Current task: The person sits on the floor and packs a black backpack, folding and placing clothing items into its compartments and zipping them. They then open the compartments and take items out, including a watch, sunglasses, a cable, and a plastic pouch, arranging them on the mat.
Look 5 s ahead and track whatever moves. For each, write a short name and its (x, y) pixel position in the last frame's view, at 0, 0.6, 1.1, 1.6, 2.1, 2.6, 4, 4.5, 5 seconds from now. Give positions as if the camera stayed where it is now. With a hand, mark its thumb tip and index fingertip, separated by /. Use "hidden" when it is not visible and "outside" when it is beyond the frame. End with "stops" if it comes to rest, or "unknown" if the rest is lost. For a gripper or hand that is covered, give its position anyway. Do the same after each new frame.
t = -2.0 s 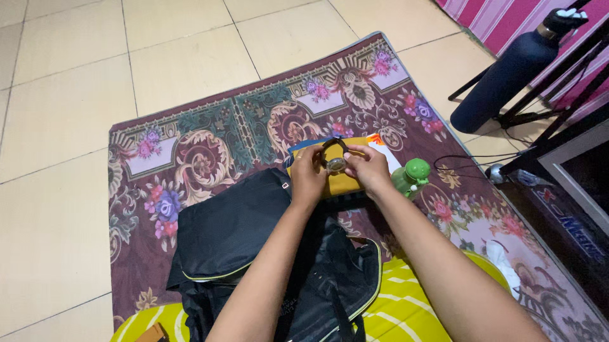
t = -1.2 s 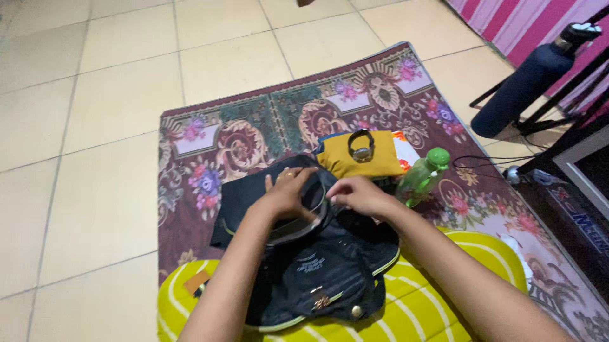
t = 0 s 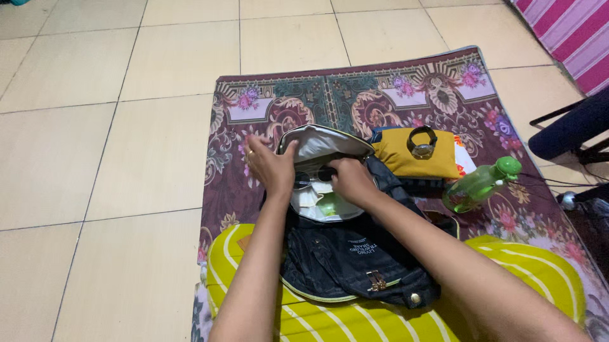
sunglasses in clear wrapper: (314, 177) (316, 180) (331, 201) (358, 194) (370, 194) (398, 179) (457, 215) (464, 216) (465, 217)
left hand: (294, 144)/(268, 145) (290, 160)/(283, 174) (318, 209)/(309, 192) (320, 187)/(315, 186) (322, 178)/(323, 184) (345, 164)/(348, 164) (417, 198)/(415, 206) (406, 193)/(413, 195) (360, 228)/(349, 227)
right hand: (335, 178)/(332, 171) (340, 181)/(339, 163) (353, 200)/(355, 196) (400, 183)/(394, 178) (407, 182)/(401, 185) (434, 177)/(430, 175) (480, 226)/(475, 229) (499, 225)/(495, 222) (406, 210)/(402, 208)

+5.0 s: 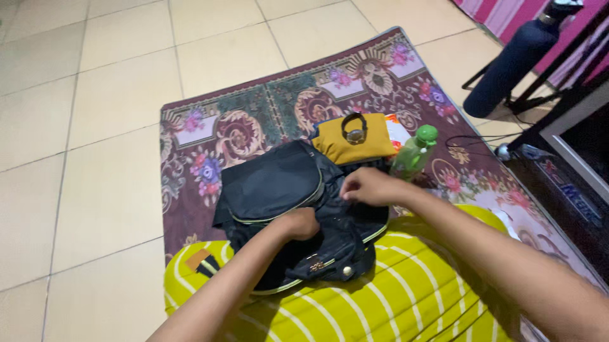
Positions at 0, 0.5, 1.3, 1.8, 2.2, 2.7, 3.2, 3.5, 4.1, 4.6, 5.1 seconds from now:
black backpack: (297, 217) (292, 220) (302, 225) (313, 231) (305, 225) (296, 220) stops
white plastic pouch: hidden hidden hidden hidden hidden (262, 167) (291, 163) (343, 155) (384, 183) (385, 185) (379, 192)
white cable: hidden hidden (280, 204) (283, 179) (290, 171) (318, 196) stops
left hand: (315, 224)/(307, 225) (252, 194)/(254, 163) (259, 184)/(256, 166) (274, 180)/(268, 164) (274, 184)/(267, 171) (258, 173)/(249, 148) (279, 163)/(276, 153) (325, 157)/(319, 153) (358, 182)/(359, 179) (357, 184)/(357, 176) (310, 203)/(305, 213)
right hand: (348, 197)/(345, 196) (300, 178)/(297, 171) (295, 174)/(296, 164) (299, 186)/(295, 173) (294, 149)/(292, 152) (282, 132)/(274, 149) (308, 156)/(305, 151) (363, 150)/(376, 133) (414, 200)/(395, 188) (421, 197)/(410, 197) (389, 180)/(385, 182)

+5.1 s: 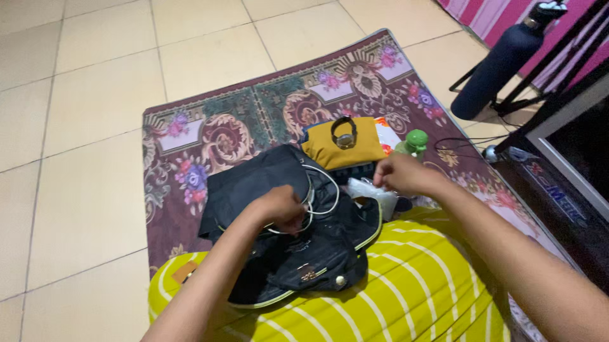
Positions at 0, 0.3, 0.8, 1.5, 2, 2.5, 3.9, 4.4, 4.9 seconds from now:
white plastic pouch: (373, 196) (356, 187) (361, 173) (318, 169) (299, 163) (203, 174) (165, 211) stops
left hand: (304, 208)/(298, 219) (291, 222)/(281, 233) (320, 182)/(308, 165) (305, 164)/(311, 167) (285, 168)/(288, 168) (192, 188)/(187, 185) (241, 197)/(221, 176) (244, 184)/(248, 154) (258, 198)/(256, 178)
right hand: (383, 184)/(379, 186) (364, 191)/(365, 179) (369, 161)/(368, 157) (334, 170)/(333, 163) (319, 157)/(328, 142) (230, 169)/(222, 163) (235, 176)/(227, 169) (293, 201)/(284, 191) (295, 170)/(288, 158)

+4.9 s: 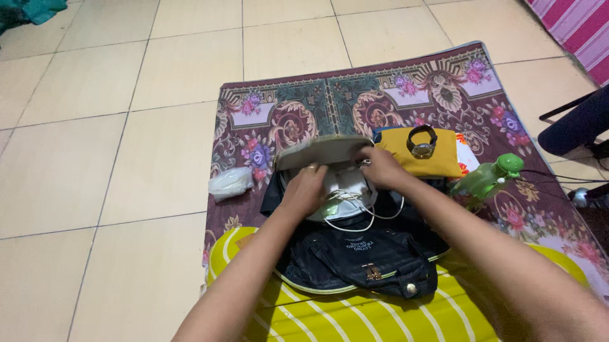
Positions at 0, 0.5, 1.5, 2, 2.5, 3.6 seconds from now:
white cable: (362, 209) (362, 209) (370, 164) (354, 186) (362, 128) (439, 156)
left hand: (321, 189)/(324, 169) (325, 191)/(318, 179) (356, 149)/(352, 167) (343, 105)/(356, 120) (394, 166)/(402, 148) (404, 184)/(405, 184)
right hand: (361, 169)/(355, 155) (345, 186)/(346, 171) (452, 107)/(443, 110) (368, 213)/(349, 192) (415, 106)/(410, 132) (431, 134)/(435, 130)

